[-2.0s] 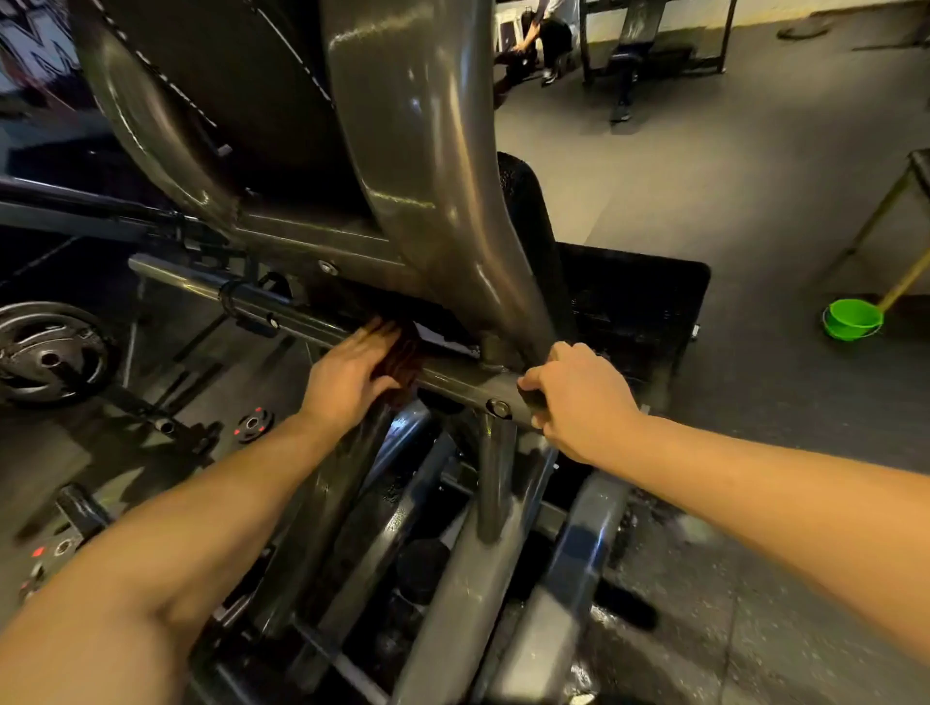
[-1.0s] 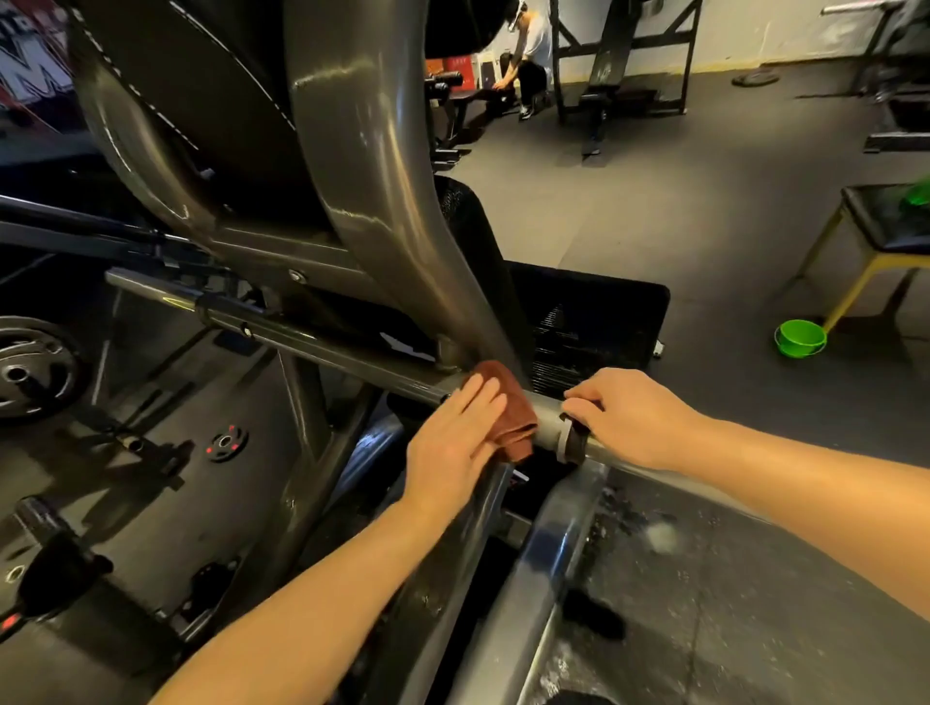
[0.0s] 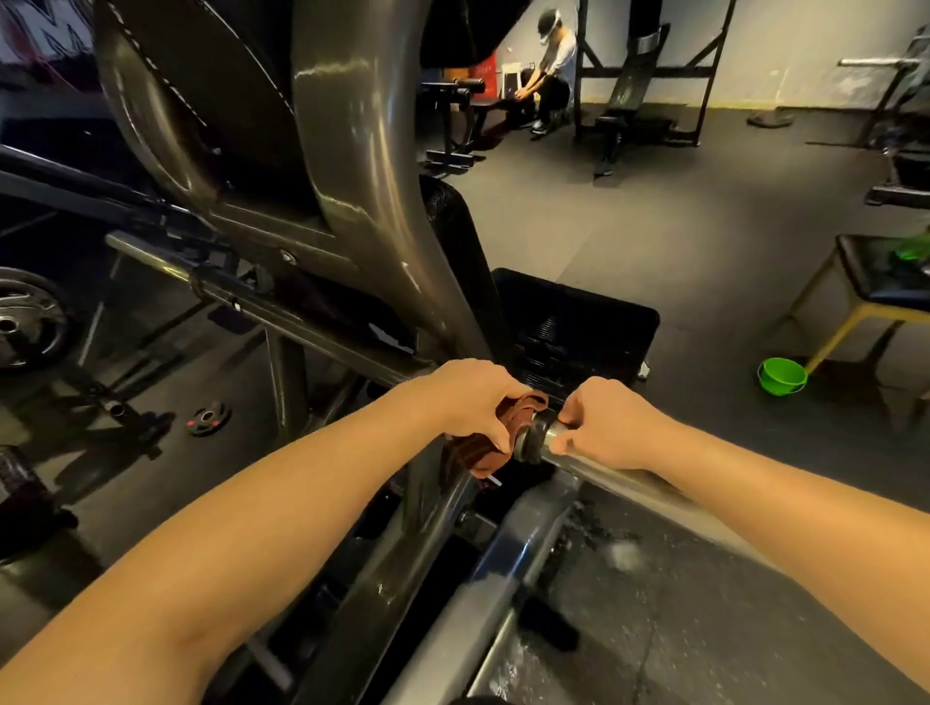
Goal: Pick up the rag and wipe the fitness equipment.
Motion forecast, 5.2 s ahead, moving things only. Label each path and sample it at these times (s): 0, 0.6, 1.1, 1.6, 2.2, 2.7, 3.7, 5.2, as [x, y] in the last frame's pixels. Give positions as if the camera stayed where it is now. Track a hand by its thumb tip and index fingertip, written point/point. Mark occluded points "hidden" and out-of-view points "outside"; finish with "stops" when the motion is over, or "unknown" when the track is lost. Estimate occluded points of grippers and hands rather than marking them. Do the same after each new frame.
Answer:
reddish-brown rag: [494, 435] [499, 421] [450, 387] [455, 385] [379, 355] [407, 361] [578, 417] [543, 440]
left hand: [510, 445]/[536, 393] [507, 448]/[501, 405] [459, 376]/[440, 381] [453, 365]/[428, 369] [367, 347]/[349, 342] [415, 355]/[404, 344] [571, 368]/[590, 344] [538, 398]/[539, 405]
right hand: [554, 443]/[569, 440] [538, 406]/[532, 380] [521, 410]/[518, 401] [514, 413]/[517, 401] [529, 410]/[529, 394] [518, 411]/[521, 397] [576, 353]/[549, 368] [555, 459]/[555, 435]

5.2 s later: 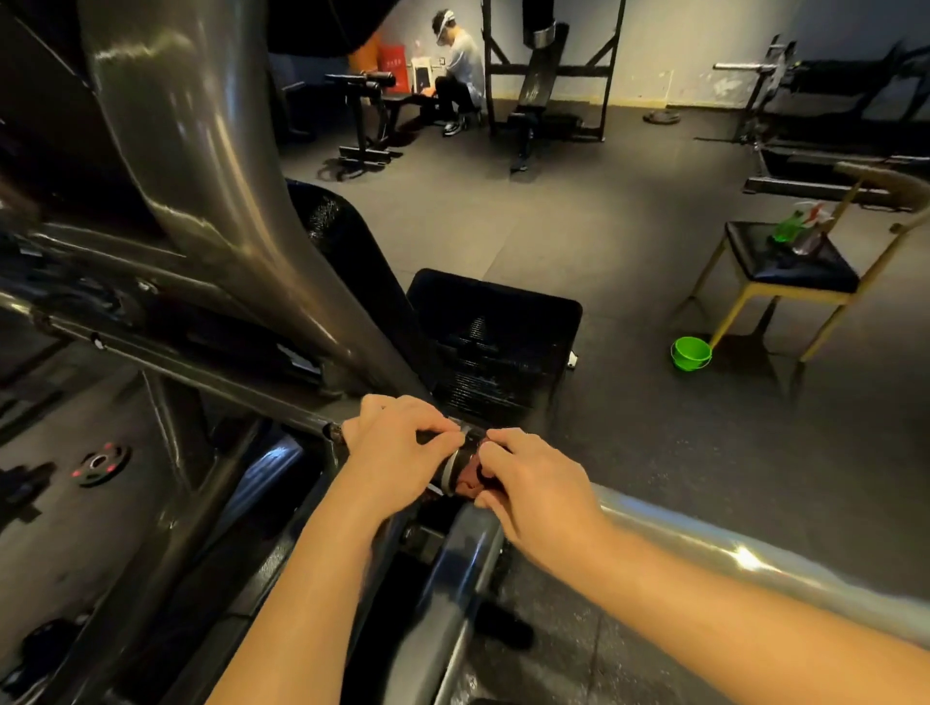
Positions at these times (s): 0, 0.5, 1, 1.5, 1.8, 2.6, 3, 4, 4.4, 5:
reddish-brown rag: [471, 472] [503, 478] [575, 519] [713, 575] [595, 520] [914, 639] outside [782, 657] [586, 601] [580, 540]
left hand: [462, 427]/[464, 435] [463, 423]/[464, 441] [478, 443]/[448, 427] [505, 453]/[457, 432] [508, 456]/[461, 432] [768, 556]/[706, 524] [766, 556]/[698, 531] [740, 611]/[736, 579] [554, 590]/[561, 585] [564, 517]/[527, 519]
right hand: [485, 492]/[483, 465] [488, 497]/[503, 451] [569, 529]/[573, 463] [706, 587]/[712, 518] [561, 532]/[585, 478] [925, 675]/[917, 608] outside [811, 650]/[783, 680] [738, 565]/[682, 510] [727, 559]/[729, 575]

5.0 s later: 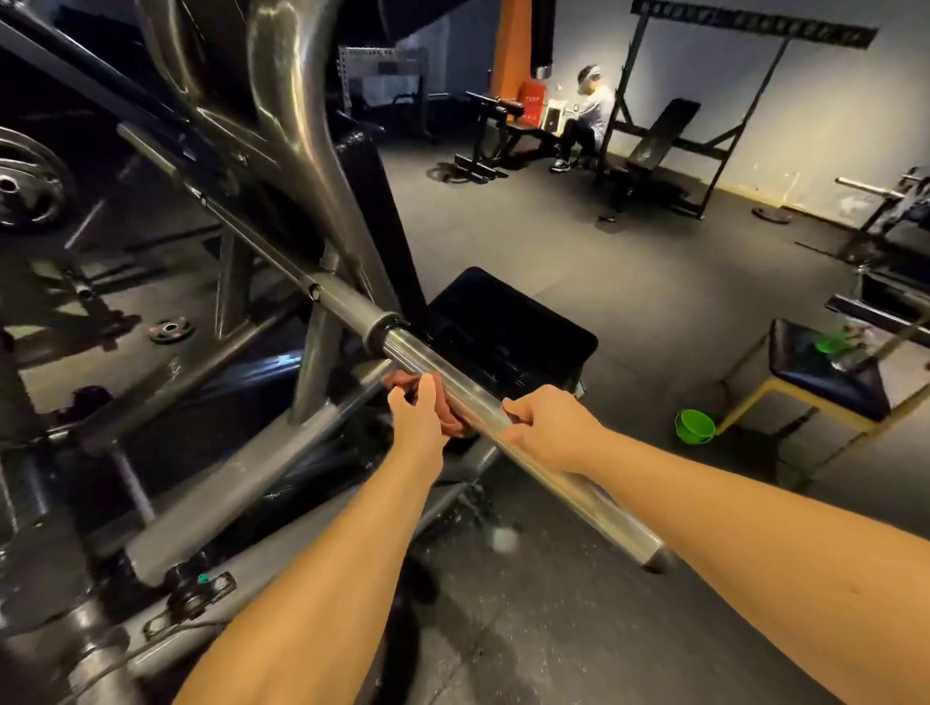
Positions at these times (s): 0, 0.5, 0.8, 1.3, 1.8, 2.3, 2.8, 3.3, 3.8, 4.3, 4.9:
reddish-brown rag: [439, 410] [472, 437] [579, 521] [669, 558] [657, 447] [627, 518] [591, 481] [405, 330] [465, 388] [445, 474] outside
left hand: [429, 381]/[412, 387] [475, 413]/[465, 428] [569, 479]/[565, 491] [673, 463]/[662, 473] [627, 410]/[632, 422] [502, 439]/[492, 419] [458, 385]/[404, 354] [371, 338]/[370, 348] [391, 369]/[374, 362] [422, 458]/[434, 441] [254, 687]/[295, 693]
right hand: [514, 432]/[509, 440] [615, 504]/[633, 508] [664, 521]/[704, 536] [652, 506]/[626, 489] [661, 440]/[674, 431] [615, 471]/[582, 457] [589, 468]/[554, 444] [424, 366]/[402, 341] [510, 445]/[462, 403] [444, 455]/[422, 394] [363, 675]/[334, 652]

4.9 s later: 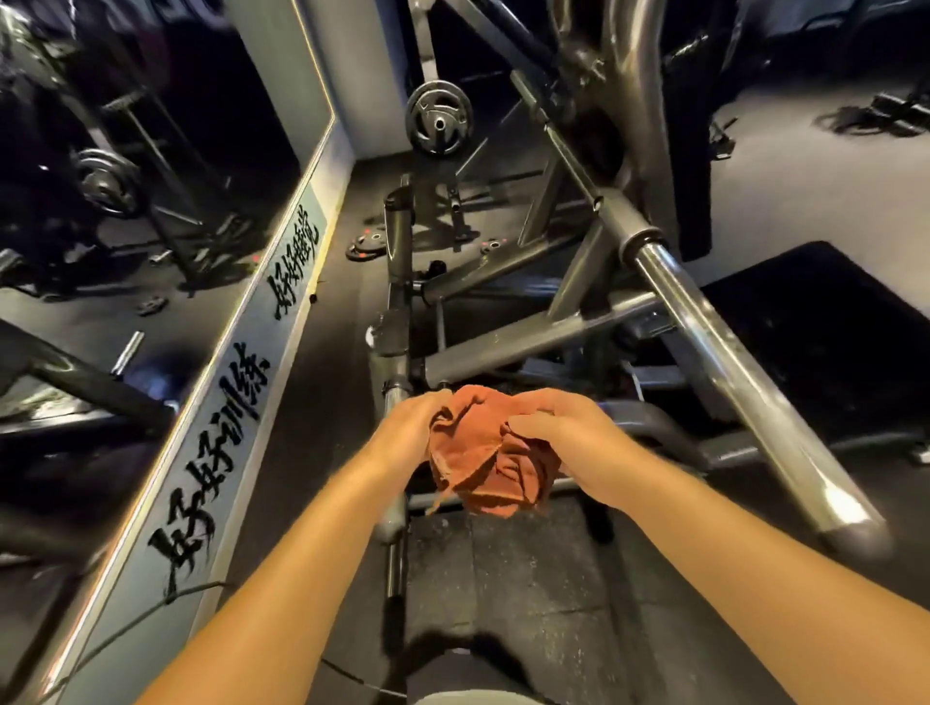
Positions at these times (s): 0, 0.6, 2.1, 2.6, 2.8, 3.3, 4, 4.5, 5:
reddish-brown rag: [491, 451] [430, 455] [519, 416] [561, 341] [562, 285] [580, 258] [576, 264] [538, 282] [574, 220]
left hand: [453, 394]/[470, 410] [422, 390]/[416, 423] [518, 410]/[505, 409] [550, 322]/[560, 318] [550, 266]/[555, 267] [572, 242]/[580, 247] [566, 259]/[573, 266] [546, 265]/[548, 267] [571, 229]/[582, 214]
right hand: [508, 424]/[498, 408] [454, 450]/[452, 435] [542, 399]/[559, 398] [576, 333]/[571, 311] [581, 281]/[584, 261] [582, 249]/[602, 258] [582, 255]/[591, 261] [543, 288]/[554, 279] [590, 253]/[591, 259]

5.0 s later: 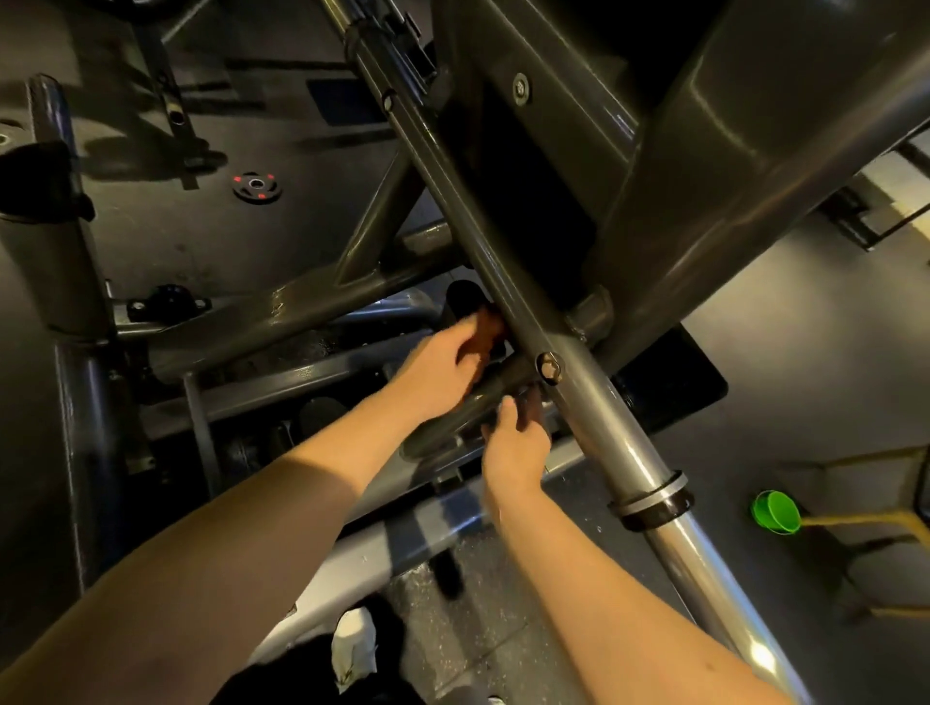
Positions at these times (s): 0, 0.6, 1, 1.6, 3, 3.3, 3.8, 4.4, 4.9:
reddish-brown rag: [481, 337] [452, 390] [451, 389] [413, 523] [358, 676] [427, 579] [522, 416] [526, 416] [521, 400]
left hand: [480, 360]/[491, 324] [454, 393]/[458, 411] [454, 390]/[458, 418] [403, 492]/[408, 512] [328, 697]/[315, 690] [392, 601]/[373, 590] [424, 487]/[402, 465] [436, 481]/[396, 450] [438, 480]/[400, 445]
right hand: [509, 401]/[504, 400] [498, 396]/[519, 377] [502, 399]/[519, 383] [430, 514]/[441, 504] [372, 635]/[347, 630] [437, 544]/[426, 542] [501, 421]/[503, 400] [494, 423]/[496, 397] [504, 399]/[506, 411]

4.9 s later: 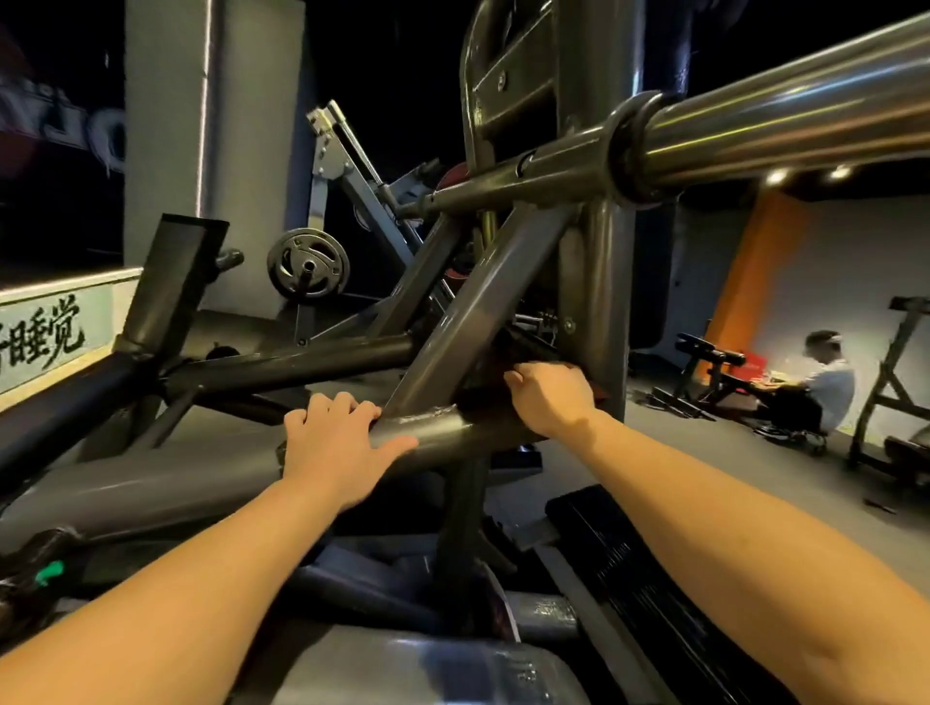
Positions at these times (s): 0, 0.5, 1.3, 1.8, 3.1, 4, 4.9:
reddish-brown rag: [535, 375] [536, 400] [511, 422] [492, 403] [389, 450] hidden [226, 452]
left hand: [413, 431]/[376, 402] [410, 433]/[374, 405] [410, 437]/[375, 405] [329, 458]/[313, 424] [293, 466]/[288, 428] [205, 475]/[170, 451] [202, 477]/[171, 455]
right hand: [513, 370]/[519, 399] [524, 420]/[523, 391] [486, 449]/[485, 407] [477, 417]/[467, 408] [373, 507]/[363, 448] [342, 404]/[349, 399] [221, 468]/[208, 471]

